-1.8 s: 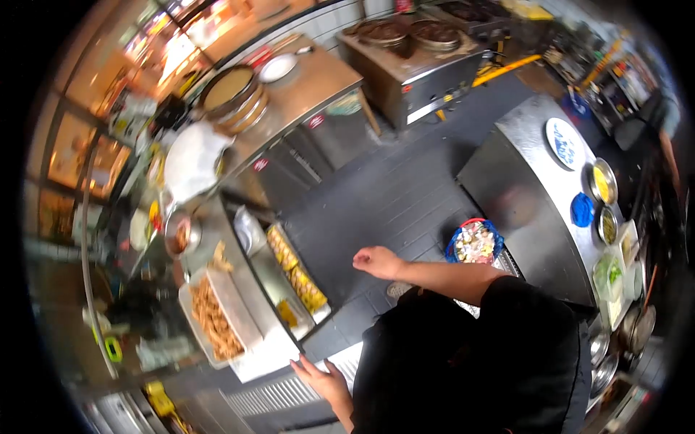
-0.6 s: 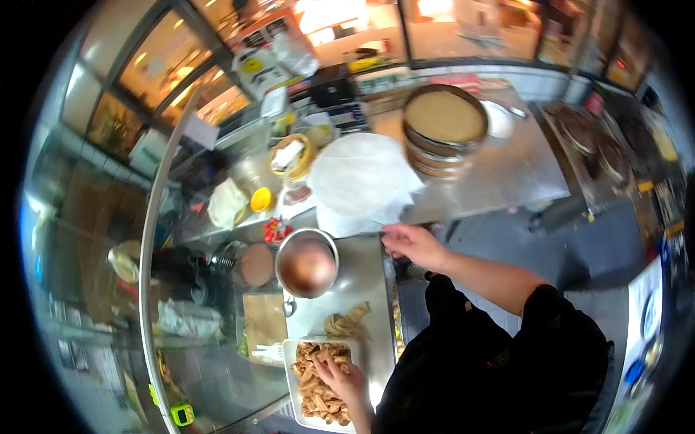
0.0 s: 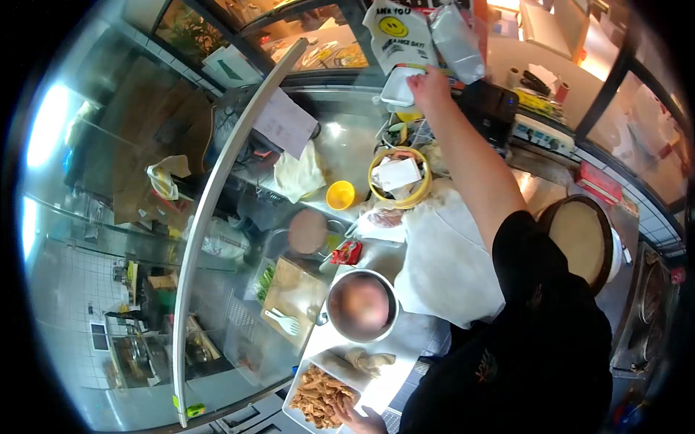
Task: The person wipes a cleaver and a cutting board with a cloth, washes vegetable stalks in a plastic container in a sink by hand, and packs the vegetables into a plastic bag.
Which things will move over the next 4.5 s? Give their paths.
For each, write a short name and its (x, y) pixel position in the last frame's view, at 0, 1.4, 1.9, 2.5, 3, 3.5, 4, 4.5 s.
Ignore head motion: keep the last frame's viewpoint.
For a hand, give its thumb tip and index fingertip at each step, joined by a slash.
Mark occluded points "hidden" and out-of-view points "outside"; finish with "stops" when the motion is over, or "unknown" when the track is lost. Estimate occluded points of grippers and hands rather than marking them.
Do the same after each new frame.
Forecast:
translucent plastic bag with yellow smiley face: (397, 35) (398, 45) (375, 117) outside outside outside outside outside
left hand: (363, 407)/(344, 400) (382, 391)/(366, 382) (376, 398)/(358, 392) outside outside outside outside outside
right hand: (424, 66)/(417, 63) (406, 69)/(410, 73) (371, 162)/(375, 164) outside outside outside outside outside

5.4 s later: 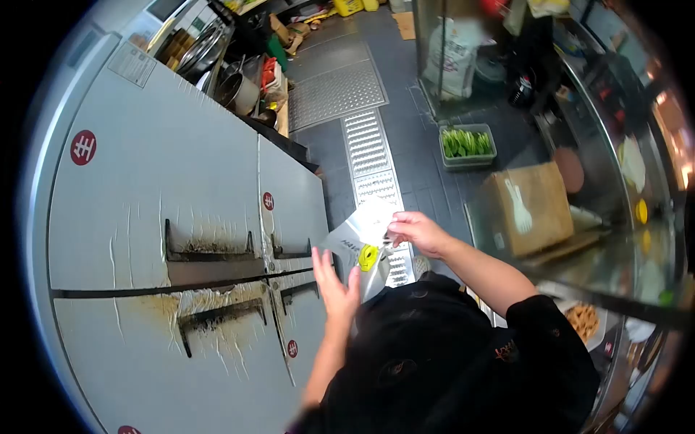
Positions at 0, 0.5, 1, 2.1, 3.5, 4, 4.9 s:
translucent plastic bag with yellow smiley face: (362, 247) (351, 124) (328, 57) outside outside outside outside
left hand: (360, 270)/(329, 251) (323, 127)/(334, 134) (305, 64)/(306, 63) outside outside outside outside
right hand: (392, 227)/(383, 230) (371, 104)/(366, 104) (350, 45)/(349, 47) outside outside stops

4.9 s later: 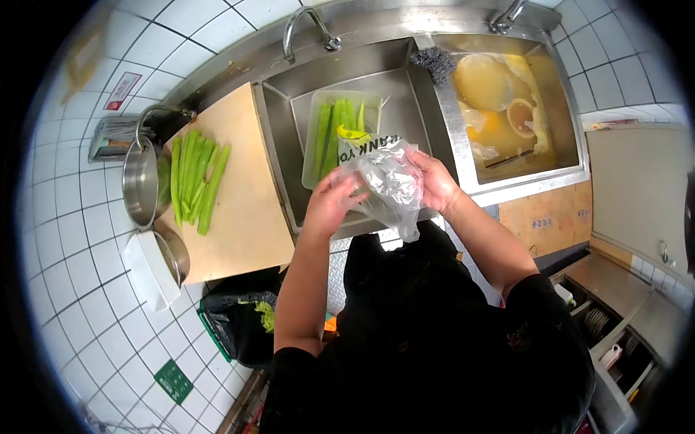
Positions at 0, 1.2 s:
translucent plastic bag with yellow smiley face: (380, 176) (345, 144)
left hand: (346, 177)/(348, 167) (322, 143)/(326, 126)
right hand: (409, 152)/(394, 152) (367, 153)/(357, 129)

